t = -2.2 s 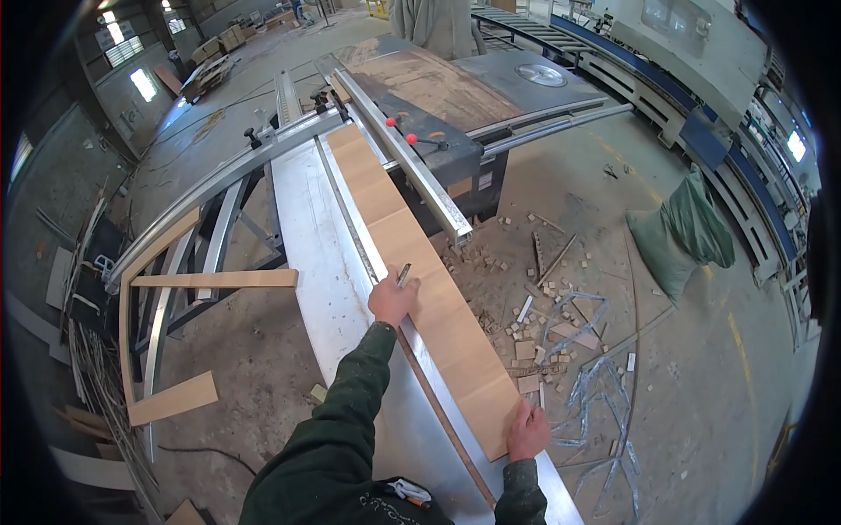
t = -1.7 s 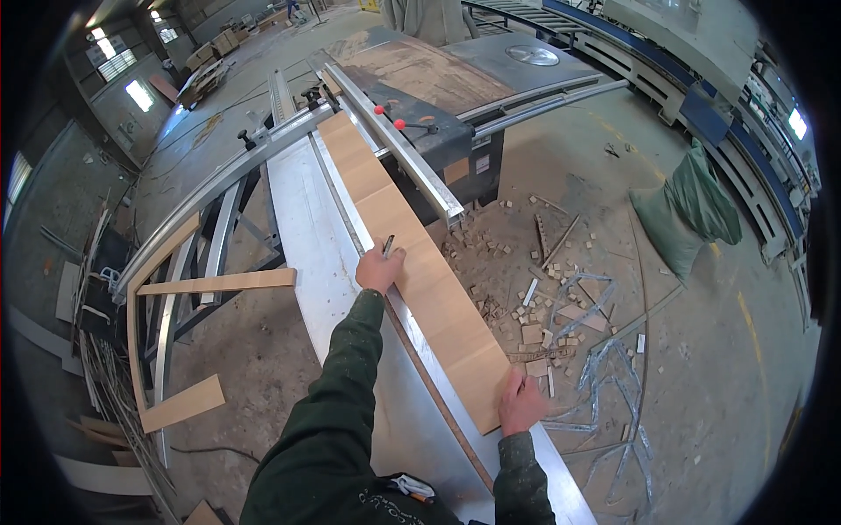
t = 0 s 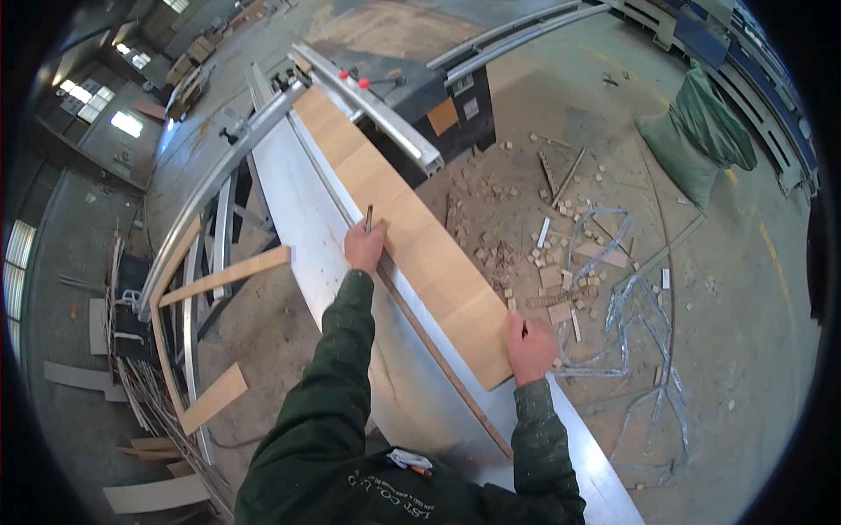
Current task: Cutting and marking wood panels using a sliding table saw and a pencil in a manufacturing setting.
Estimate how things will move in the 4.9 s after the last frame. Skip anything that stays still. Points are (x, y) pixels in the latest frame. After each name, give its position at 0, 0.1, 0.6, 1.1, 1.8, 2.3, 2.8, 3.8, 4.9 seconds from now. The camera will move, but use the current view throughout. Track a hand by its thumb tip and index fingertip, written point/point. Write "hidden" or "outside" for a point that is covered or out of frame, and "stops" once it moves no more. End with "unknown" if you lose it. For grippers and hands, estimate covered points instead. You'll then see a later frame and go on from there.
long wide wood panel: (399, 220) (402, 225) (411, 229) (406, 225) (407, 225) (381, 204) (376, 192) (363, 163) (345, 142)
pencil: (368, 218) (372, 215) (371, 208) (386, 225) (360, 202) (312, 296) (317, 295) hidden hidden
aluminium sliding saw table: (348, 269) (348, 269) (348, 269) (348, 269) (348, 269) (353, 282) (348, 274) (335, 241) (315, 215)
left hand: (384, 225)/(379, 233) (386, 219)/(379, 227) (384, 213)/(377, 222) (400, 227)/(391, 238) (378, 207)/(376, 221) (314, 294)/(314, 299) (316, 290)/(331, 301) (307, 257)/(325, 279) (292, 223)/(309, 245)
right hand: (515, 319)/(523, 337) (515, 314)/(524, 333) (515, 303)/(524, 322) (524, 324)/(530, 339) (438, 328)/(446, 293) (415, 298)/(416, 267) (422, 290)/(420, 261) (405, 250)/(400, 224) (380, 209)/(375, 186)

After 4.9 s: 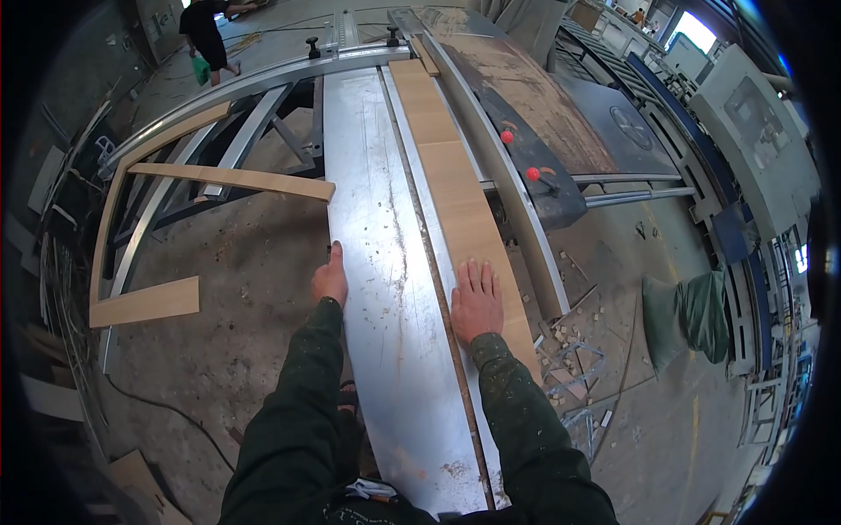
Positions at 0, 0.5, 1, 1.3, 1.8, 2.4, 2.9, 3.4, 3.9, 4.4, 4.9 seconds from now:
long wide wood panel: (457, 194) (448, 170) (437, 141) (430, 125) (420, 106) (410, 87) (402, 72) (398, 63) (394, 50) (392, 47) (391, 42)
aluminium sliding saw table: (392, 266) (383, 234) (378, 197) (372, 179) (363, 155) (355, 129) (349, 110) (347, 98) (345, 80) (347, 73) (348, 67)
left hand: (337, 243)/(334, 271) (333, 210)/(332, 240) (330, 182)/(329, 214) (326, 164)/(325, 197) (320, 140)/(320, 172) (317, 114)/(315, 144) (314, 97)/(312, 125) (312, 83)/(310, 109) (315, 69)/(314, 94) (315, 63)/(314, 85) (316, 56)/(315, 76)
right hand: (457, 291)/(465, 264) (448, 254)/(456, 228) (437, 221)/(444, 197) (428, 198)/(435, 177) (416, 168)/(424, 150) (404, 136)/(411, 121) (395, 113)/(401, 99) (388, 97)/(394, 85) (385, 84)/(391, 73) (381, 75)/(388, 65) (377, 70)/(385, 57)

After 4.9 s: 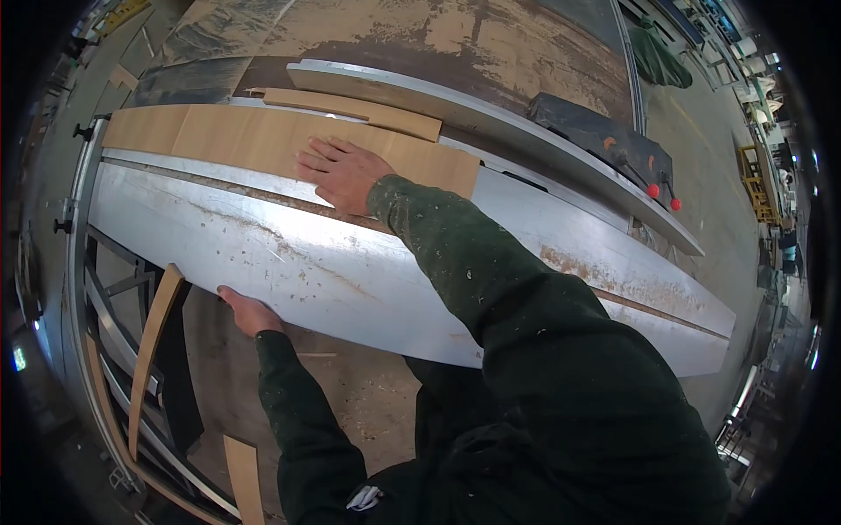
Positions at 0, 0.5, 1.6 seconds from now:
long wide wood panel: (265, 139) (244, 135) (195, 125)
aluminium sliding saw table: (279, 241) (256, 238) (208, 220)
left hand: (218, 289)/(242, 289) (197, 279)/(222, 281) (160, 256)/(186, 263)
right hand: (321, 195)/(299, 166) (295, 195)/(269, 161) (230, 170)/(215, 150)

